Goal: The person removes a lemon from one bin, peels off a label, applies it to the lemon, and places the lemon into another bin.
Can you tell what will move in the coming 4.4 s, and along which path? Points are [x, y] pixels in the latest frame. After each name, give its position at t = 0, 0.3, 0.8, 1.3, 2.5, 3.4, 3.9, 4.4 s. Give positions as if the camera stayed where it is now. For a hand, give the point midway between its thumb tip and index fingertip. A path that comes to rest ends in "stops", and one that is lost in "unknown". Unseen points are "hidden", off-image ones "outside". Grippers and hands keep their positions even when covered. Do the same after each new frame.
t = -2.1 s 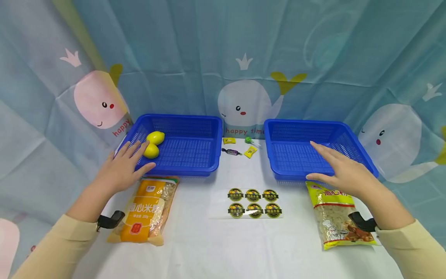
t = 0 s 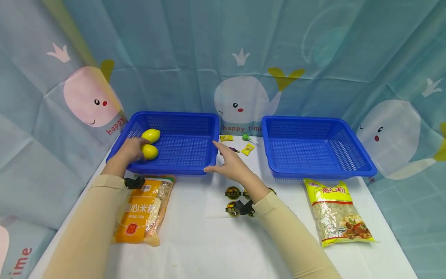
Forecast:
yellow lemon: [149, 152] [151, 152] [150, 145] [167, 150] [232, 170] [238, 171] [239, 168] [240, 167]
left hand: [140, 151] [144, 150] [145, 143] [162, 147] [222, 168] [230, 171] [231, 168] [231, 167]
right hand: [204, 155] [205, 157] [205, 158] [207, 157] [230, 170] [238, 170] stops

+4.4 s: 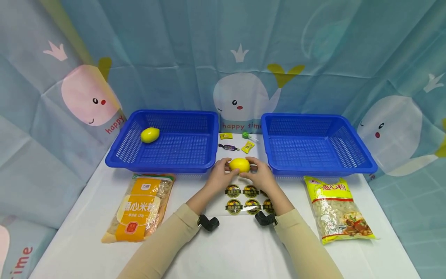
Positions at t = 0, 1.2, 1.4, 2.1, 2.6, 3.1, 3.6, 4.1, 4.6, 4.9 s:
left hand: [230, 165] [226, 169] [225, 175] [223, 183] [226, 184] [233, 185] [229, 186] [228, 189] stops
right hand: [238, 166] [242, 165] [244, 173] [241, 190] [241, 191] [243, 193] [243, 189] [241, 190] [243, 188] [242, 173]

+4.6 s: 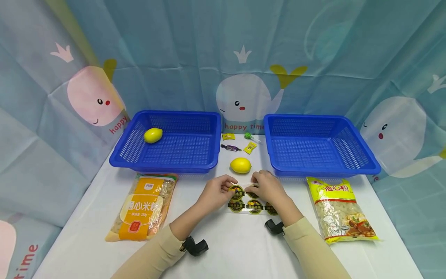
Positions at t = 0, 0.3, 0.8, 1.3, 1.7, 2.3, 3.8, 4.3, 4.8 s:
yellow lemon: [240, 165] [240, 165] [240, 165] [243, 170] [245, 176] [243, 182] stops
round black and gold sticker: [236, 193] [233, 190] [231, 190] [233, 190] [233, 187] [233, 185] [241, 184] stops
right hand: [245, 189] [244, 173] [239, 164] [238, 166] [239, 170] [238, 176] stops

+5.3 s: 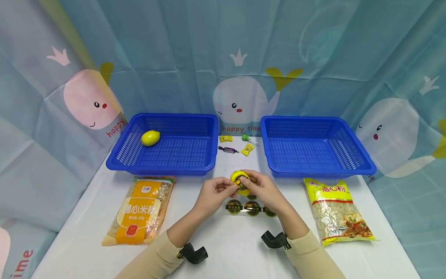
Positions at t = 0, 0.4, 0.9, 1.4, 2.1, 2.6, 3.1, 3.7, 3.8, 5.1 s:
yellow lemon: [240, 183] [241, 182] [242, 182] [241, 182] [242, 181] [240, 183] [240, 181] [238, 182] [239, 183] [251, 188]
round black and gold sticker: [241, 183] [242, 181] [244, 181] [244, 180] [246, 179] [242, 184] [240, 182] [238, 184] [241, 184] [249, 188]
left hand: [233, 189] [231, 188] [229, 188] [229, 188] [230, 188] [230, 190] [230, 188] [229, 188] [228, 190] [245, 189]
right hand: [235, 177] [236, 176] [236, 176] [234, 179] [236, 177] [239, 175] [239, 172] [236, 175] [237, 175] [269, 164]

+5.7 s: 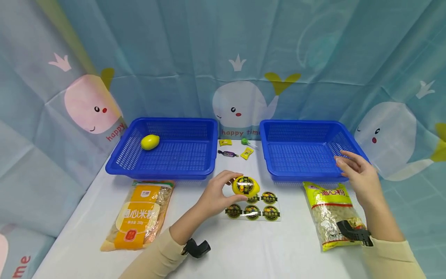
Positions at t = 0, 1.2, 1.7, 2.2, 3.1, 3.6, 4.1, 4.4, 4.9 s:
yellow lemon: [245, 187] [274, 165] [284, 159] [276, 144] stops
round black and gold sticker: [245, 185] [274, 162] [287, 157] [285, 151] [281, 139] stops
left hand: [241, 188] [271, 166] [281, 159] [280, 162] [257, 158] [231, 151] [207, 141] [189, 126] [164, 113]

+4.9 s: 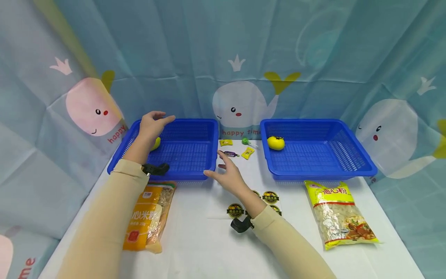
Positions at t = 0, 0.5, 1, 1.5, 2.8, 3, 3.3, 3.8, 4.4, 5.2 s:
yellow lemon: [154, 143] [154, 143] [153, 143] [158, 147] [179, 144] [186, 152] [198, 166] [224, 182] [243, 184] [241, 177]
left hand: [164, 114] [153, 123] [152, 135] [152, 143] [174, 140] [181, 149] [193, 163] [219, 180] [232, 185] [233, 177]
right hand: [207, 160] [205, 161] [205, 162] [204, 161] [207, 162] [210, 162] [217, 165] [228, 176] [243, 183] [241, 174]

